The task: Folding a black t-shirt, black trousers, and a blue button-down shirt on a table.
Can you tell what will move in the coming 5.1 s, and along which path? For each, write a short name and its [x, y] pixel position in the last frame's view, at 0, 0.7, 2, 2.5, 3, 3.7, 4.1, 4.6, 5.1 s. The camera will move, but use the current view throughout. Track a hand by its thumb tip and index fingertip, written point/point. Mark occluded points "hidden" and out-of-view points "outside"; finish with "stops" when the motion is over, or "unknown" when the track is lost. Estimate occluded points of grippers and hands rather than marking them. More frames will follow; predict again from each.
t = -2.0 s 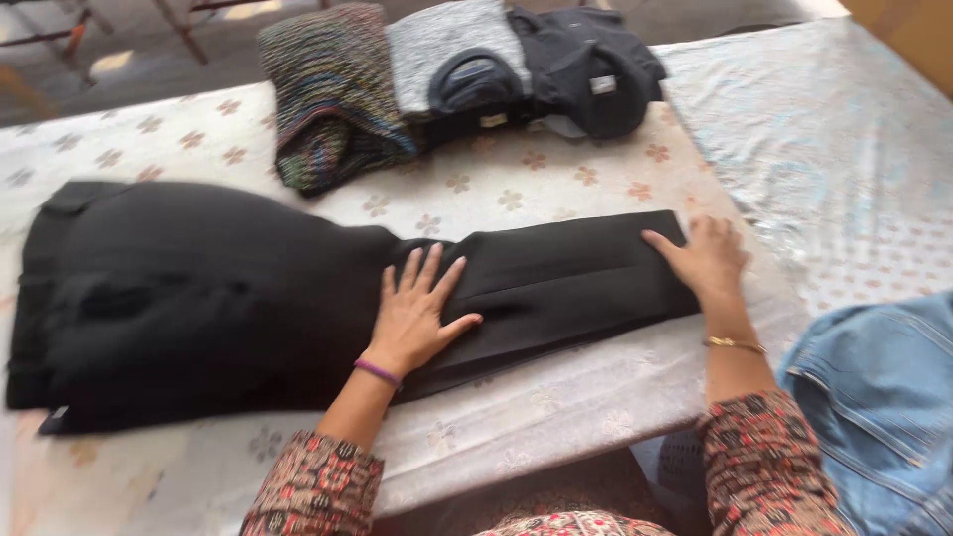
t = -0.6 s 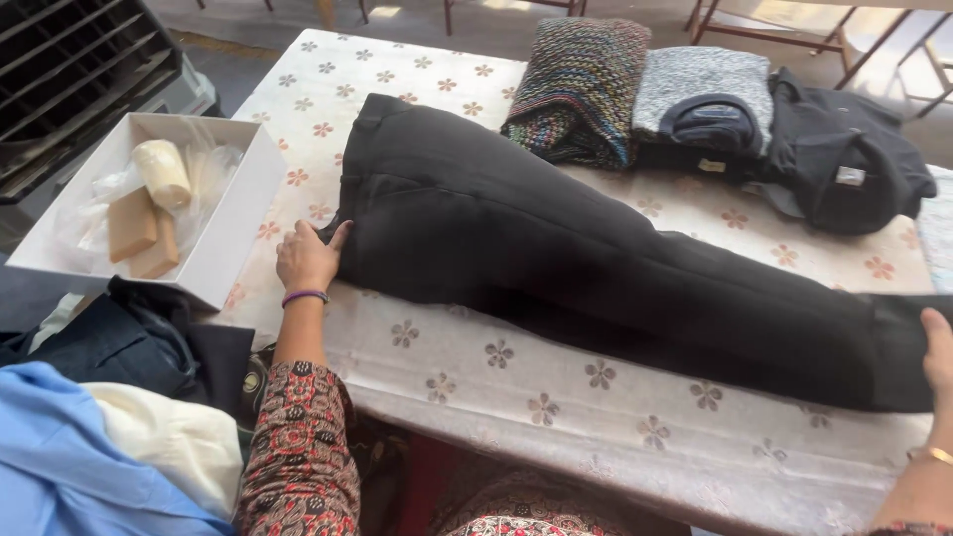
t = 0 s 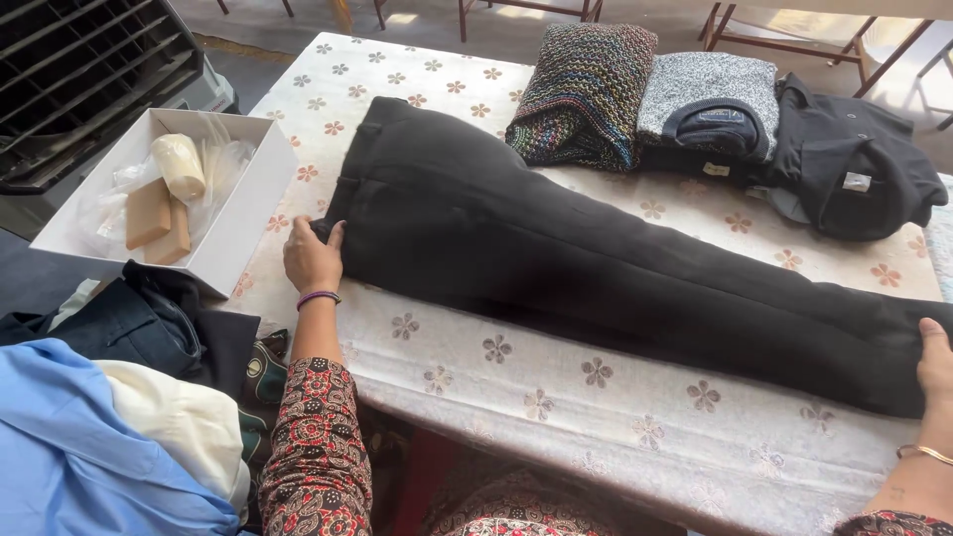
black trousers: [596, 268] [602, 269] [527, 291] [527, 291] [511, 286] [417, 270] [454, 273] [450, 271] [446, 272]
left hand: [341, 222]/[308, 224] [352, 215]/[324, 233] [556, 278]/[562, 229] [480, 245]/[463, 209] [451, 236]/[433, 200] [446, 243]/[435, 204] [421, 208]/[414, 221] [450, 250]/[427, 239] [409, 247]/[409, 214]
right hand: [930, 320]/[912, 329] [924, 322]/[935, 334] [535, 317]/[544, 265] [719, 309]/[748, 281] [866, 366]/[886, 368] [496, 244]/[495, 193] [523, 323]/[530, 279] [521, 326]/[527, 278] [586, 291]/[625, 246]

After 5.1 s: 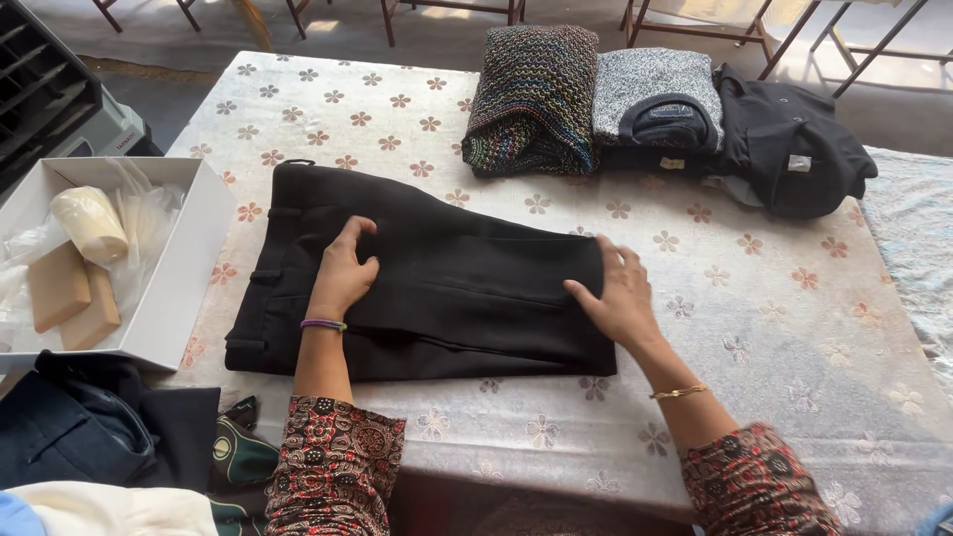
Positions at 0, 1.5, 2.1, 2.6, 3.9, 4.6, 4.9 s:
black trousers: [420, 283] [532, 268] [477, 260] [472, 257] [464, 270] [352, 71] [409, 54]
left hand: [378, 262]/[372, 228] [552, 235]/[538, 200] [445, 161]/[475, 158] [400, 195]/[413, 209] [407, 265]/[406, 236] outside [348, 53]/[353, 55]
right hand: [565, 282]/[595, 233] [676, 262]/[680, 189] [487, 242]/[484, 191] [413, 259]/[422, 181] [470, 281]/[467, 246] [516, 261]/[512, 235] [523, 261]/[517, 235]

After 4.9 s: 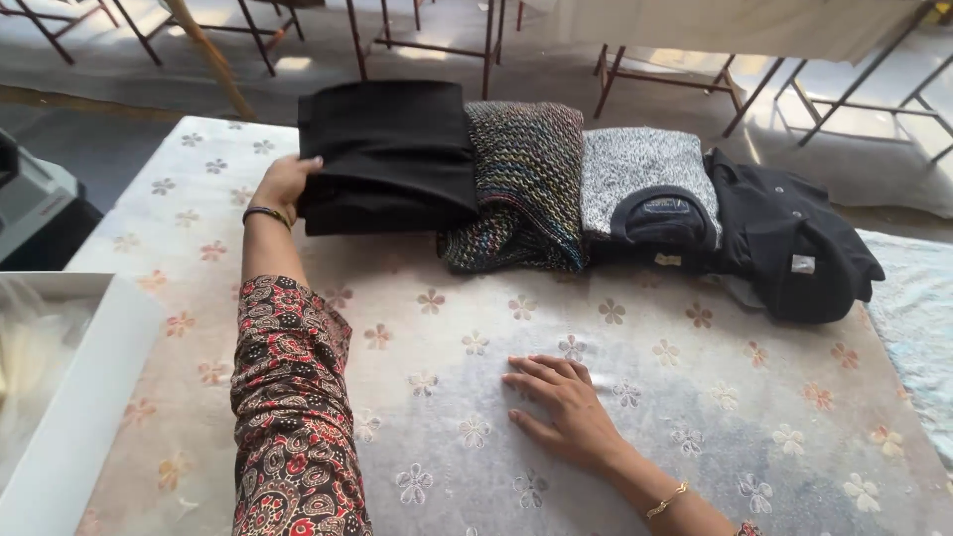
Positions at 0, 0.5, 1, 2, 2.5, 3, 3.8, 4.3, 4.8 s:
black trousers: [387, 156] [373, 180] [377, 209] stops
blue button-down shirt: outside outside outside outside outside outside [437, 514] [498, 464] [585, 532]
left hand: [319, 156]/[325, 155] [326, 176]/[316, 134] [420, 248]/[421, 219] outside unknown
right hand: [512, 416]/[506, 380] [517, 427]/[514, 389] [516, 436]/[511, 398] [528, 449]/[520, 407] [531, 445]/[522, 405] [526, 446]/[519, 405] [568, 417]/[555, 360] [752, 324]/[759, 318] [755, 420]/[754, 354]

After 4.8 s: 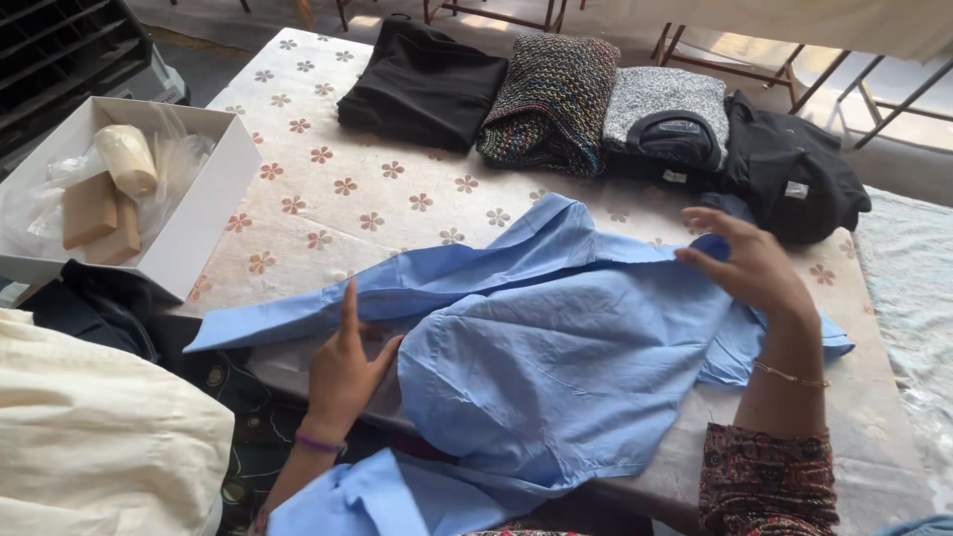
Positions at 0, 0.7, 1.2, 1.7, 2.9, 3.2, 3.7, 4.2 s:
blue button-down shirt: [551, 357] [517, 326] [570, 291] [553, 339] [531, 349] [530, 343] [548, 268] [535, 281]
left hand: [400, 341]/[349, 280] [98, 140]/[94, 92] [460, 86]/[450, 67] [386, 234]/[374, 237] [381, 245]/[354, 202] [428, 225]/[427, 214] [422, 112]/[426, 95] [429, 178]/[414, 127]
right hand: [685, 250]/[697, 208] [728, 218]/[737, 208] [833, 227]/[830, 236] [765, 262]/[781, 267] [771, 267]/[782, 272] [783, 261]/[789, 266] [796, 178]/[799, 183] [720, 258]/[734, 247]

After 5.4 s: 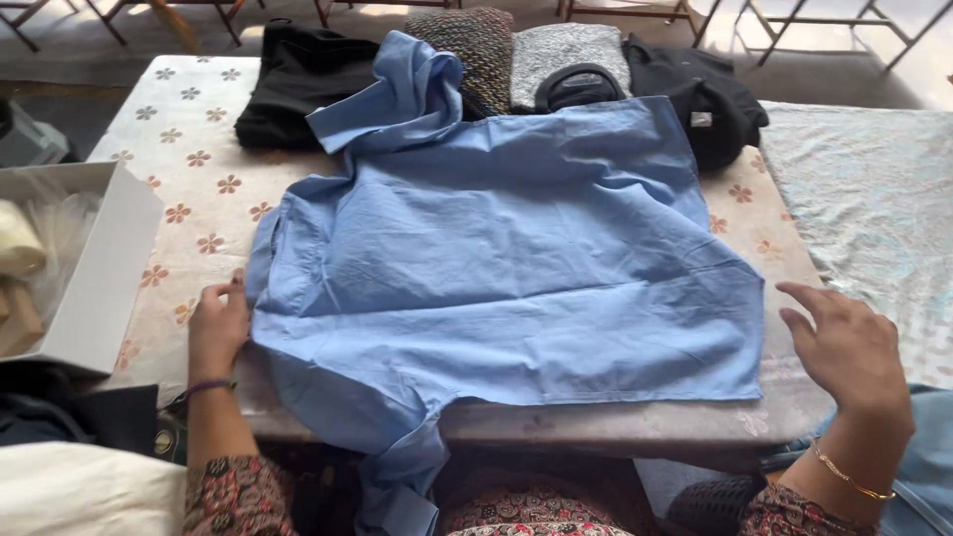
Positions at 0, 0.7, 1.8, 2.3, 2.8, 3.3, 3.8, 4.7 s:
left hand: [251, 282]/[237, 291] [317, 229]/[303, 213] [352, 221]/[323, 194] [464, 250]/[456, 211] [485, 263]/[479, 221] [391, 222]/[364, 192] [356, 247]/[327, 218] [296, 493]/[305, 479]
right hand: [772, 310]/[770, 288] [595, 294]/[591, 257] [601, 220]/[619, 190] [541, 245]/[544, 208] [534, 249]/[545, 209] [605, 211]/[625, 186] [619, 211]/[638, 183] [615, 335]/[583, 318]

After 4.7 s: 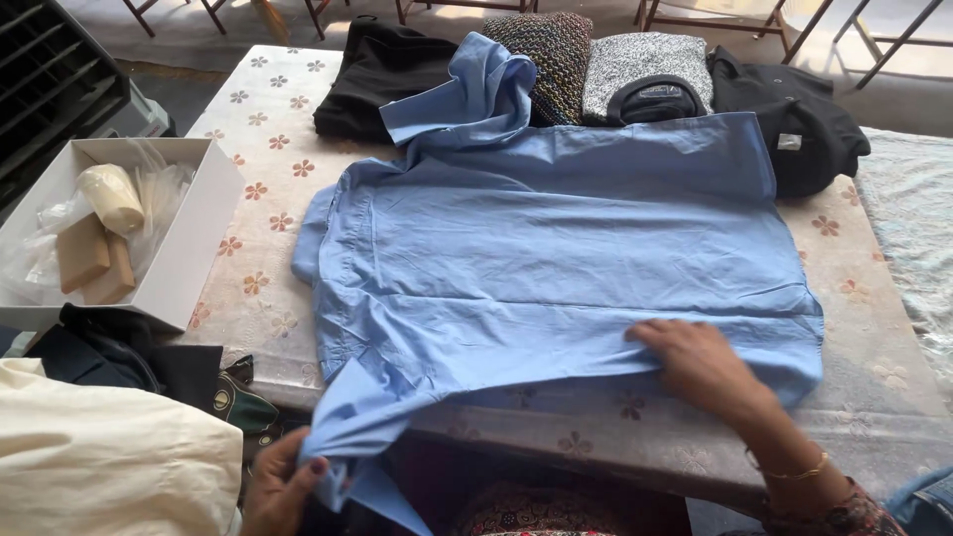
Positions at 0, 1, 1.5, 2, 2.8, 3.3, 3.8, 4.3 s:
blue button-down shirt: [551, 261] [545, 226] [546, 229] [540, 226] [537, 214] [528, 211] [529, 244] [526, 257]
left hand: [325, 461]/[335, 449] [359, 209]/[332, 192] [361, 198]/[357, 192] [403, 227]/[378, 229] [342, 247]/[325, 248] [294, 237]/[295, 242] [318, 245]/[308, 231] [437, 233]/[459, 222]
right hand: [659, 360]/[627, 337] [735, 252]/[743, 238] [724, 246]/[732, 237] [728, 247]/[735, 238] [729, 231]/[744, 208] [708, 320]/[700, 282] [741, 374]/[737, 364] [683, 272]/[681, 254]

